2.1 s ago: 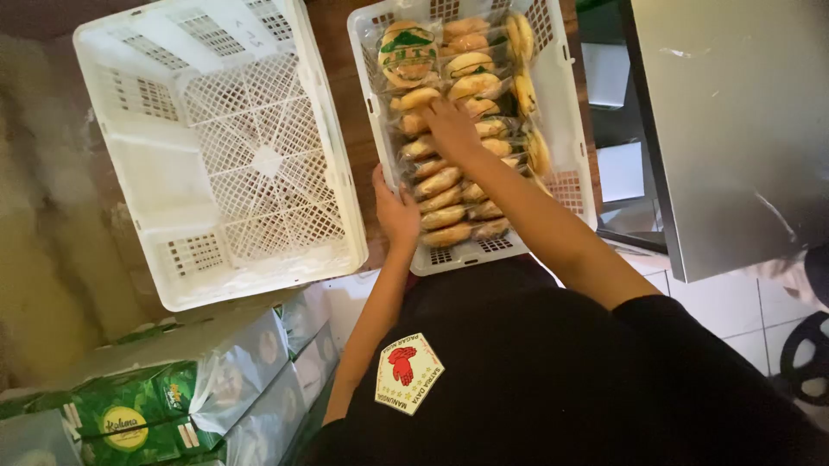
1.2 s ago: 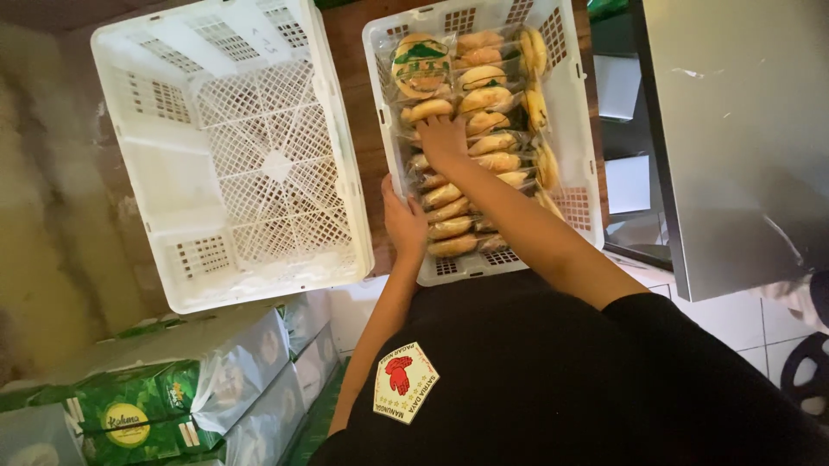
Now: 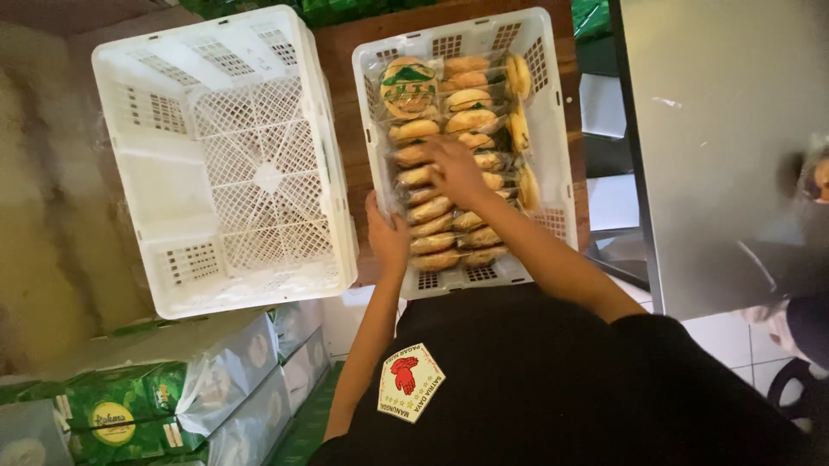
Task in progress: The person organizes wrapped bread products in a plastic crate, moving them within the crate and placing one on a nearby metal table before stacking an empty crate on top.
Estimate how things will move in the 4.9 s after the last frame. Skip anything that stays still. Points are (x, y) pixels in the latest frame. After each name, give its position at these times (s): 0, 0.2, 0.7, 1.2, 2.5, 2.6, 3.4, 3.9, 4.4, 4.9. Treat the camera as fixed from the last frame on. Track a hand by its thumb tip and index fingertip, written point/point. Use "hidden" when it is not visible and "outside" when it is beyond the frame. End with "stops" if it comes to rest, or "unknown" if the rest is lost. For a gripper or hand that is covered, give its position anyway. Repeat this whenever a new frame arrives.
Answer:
wrapped round bread with green label: (819, 177) (819, 177) (816, 160) (785, 174) (484, 184) (484, 182) (478, 161) (415, 115) (418, 111) (411, 109)
right hand: (428, 171)/(420, 148) (561, 154)/(551, 133) outside (797, 169)/(808, 151) (496, 179)/(501, 163) (495, 184)/(516, 153) (500, 137)/(497, 137) (417, 120)/(437, 98) (421, 116)/(431, 92) (410, 105)/(435, 76)

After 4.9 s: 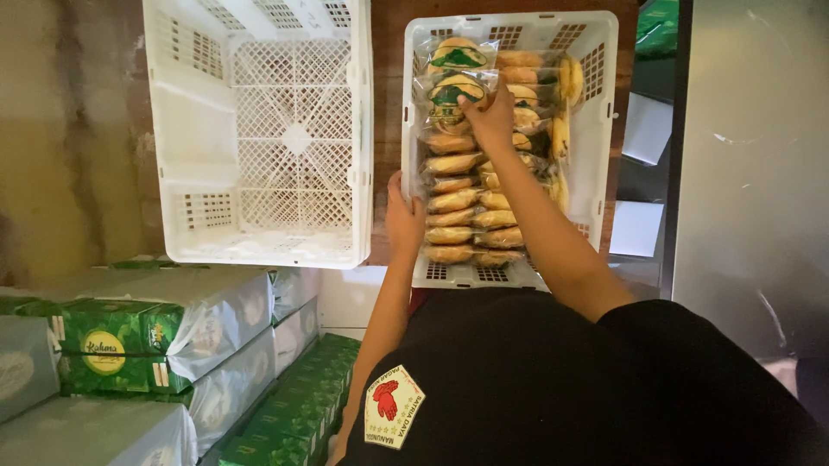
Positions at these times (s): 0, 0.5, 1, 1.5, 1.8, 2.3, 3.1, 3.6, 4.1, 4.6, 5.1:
wrapped round bread with green label: hidden hidden hidden hidden hidden outside (828, 232) (809, 237) (802, 236) (680, 156) (505, 151)
left hand: (414, 201)/(397, 173) (413, 203)/(396, 174) (416, 199)/(402, 174) (419, 200)/(404, 174) (420, 201)/(405, 175) (422, 207)/(408, 179) (431, 204)/(416, 178) (435, 203)/(420, 177) (431, 203)/(415, 179) (427, 203)/(410, 179) (423, 200)/(410, 173)
right hand: (459, 98)/(491, 73) (461, 92)/(481, 75) (461, 127)/(471, 103) (498, 162)/(501, 144) (543, 188)/(544, 167) (791, 183)/(826, 167) (822, 224)/outside (820, 232)/(828, 260) (822, 248)/(818, 240) (696, 161)/(723, 150) (506, 156)/(536, 119)

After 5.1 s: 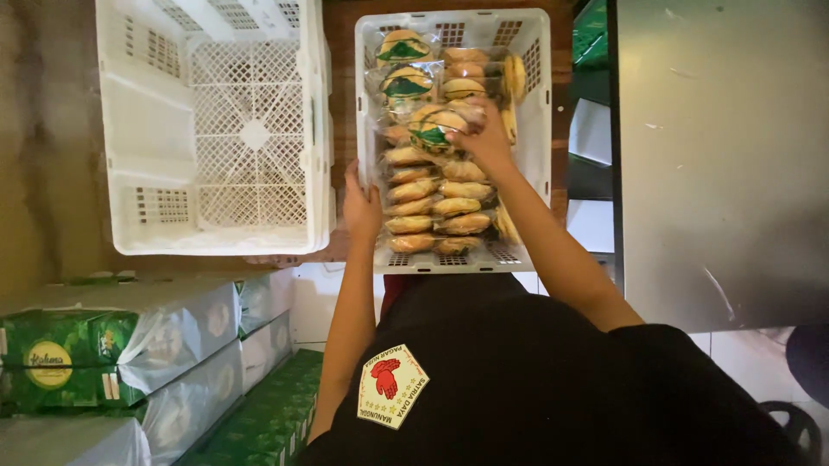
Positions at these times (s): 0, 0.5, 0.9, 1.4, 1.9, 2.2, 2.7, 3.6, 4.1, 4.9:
wrapped round bread with green label: (438, 128) (406, 113) (404, 117) (395, 117) (393, 124) (393, 124) (399, 130) (401, 122) stops
wrapped round bread with green label: hidden hidden hidden hidden hidden hidden hidden (779, 171) (809, 143) (775, 190)
right hand: (444, 136)/(469, 100) (417, 117)/(435, 91) (415, 126)/(443, 94) (392, 115)/(395, 81) (414, 87)/(434, 60) (419, 90)/(434, 69) (399, 148)/(398, 130) (541, 174)/(540, 162) (793, 132)/(816, 133) (792, 173)/outside

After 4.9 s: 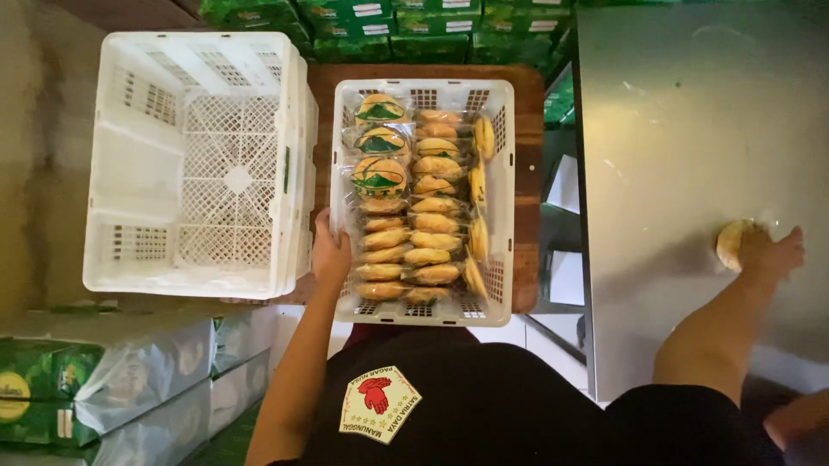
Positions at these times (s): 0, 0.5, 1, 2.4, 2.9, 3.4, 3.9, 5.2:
wrapped round bread with green label: (742, 245) (710, 243) (654, 252) (365, 200) (367, 203) (358, 206) (372, 205) (372, 205)
right hand: (760, 226)/(799, 230) (707, 246)/(740, 253) (647, 256)/(684, 253) (374, 224)/(364, 185) (375, 229)/(362, 193) (359, 213)/(355, 197) (356, 176)/(361, 168) (361, 187)/(377, 158)

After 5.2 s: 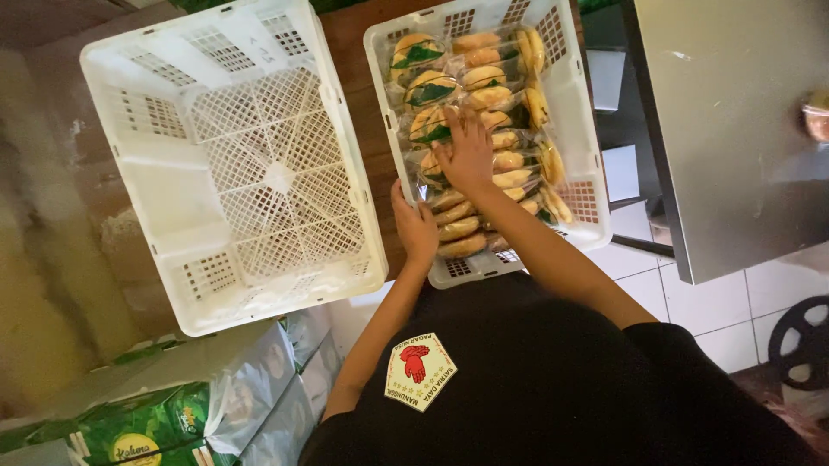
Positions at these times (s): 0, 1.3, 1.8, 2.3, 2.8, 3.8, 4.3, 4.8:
wrapped round bread with green label: (817, 116) (817, 116) (809, 104) (760, 131) (708, 114) (462, 186) stops
left hand: (420, 204)/(397, 181) (411, 195)/(390, 184) (418, 196)/(397, 187) (422, 193)/(399, 184) (413, 196)/(398, 189) (426, 200)/(405, 178) (444, 194)/(436, 184) (441, 193)/(439, 186)
right hand: (435, 142)/(448, 105) (812, 158)/outside (820, 107)/outside (753, 128)/(814, 106) (747, 107)/(723, 102) (458, 213)/(475, 175) (462, 214)/(475, 179) (461, 207)/(464, 190)

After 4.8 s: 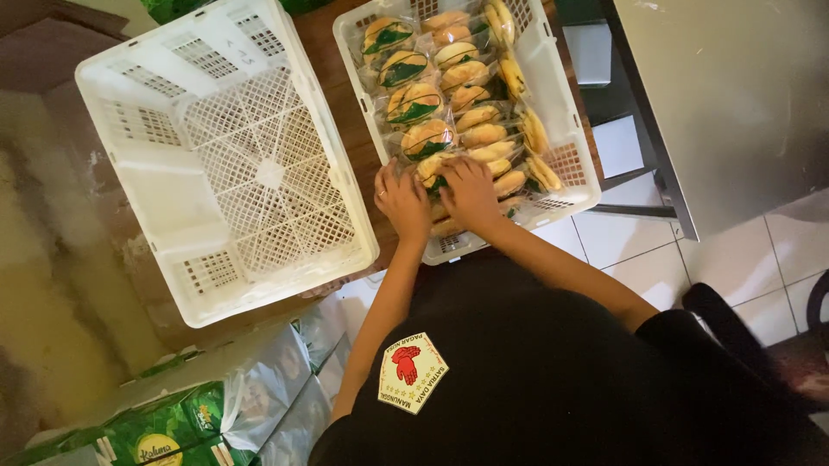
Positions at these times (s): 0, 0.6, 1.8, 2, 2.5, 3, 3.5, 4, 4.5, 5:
wrapped round bread with green label: hidden hidden hidden (822, 20) (822, 20) (822, 20) (797, 24) (692, 74) (427, 193) (441, 198)
left hand: (418, 178)/(415, 171) (417, 181)/(413, 173) (413, 177)/(409, 172) (410, 178)/(408, 171) (395, 187)/(382, 168) (390, 177)/(388, 175) (390, 186)/(390, 183) (384, 181)/(384, 180) (380, 180)/(382, 178) (372, 181)/(380, 171)
right hand: (438, 190)/(439, 172) (409, 115)/(419, 112) (446, 169)/(456, 151) (486, 141)/(486, 113) (699, 88)/(722, 75) (827, 56)/outside (791, 29)/outside (713, 82)/(733, 75) (448, 229)/(440, 184) (456, 217)/(467, 186)

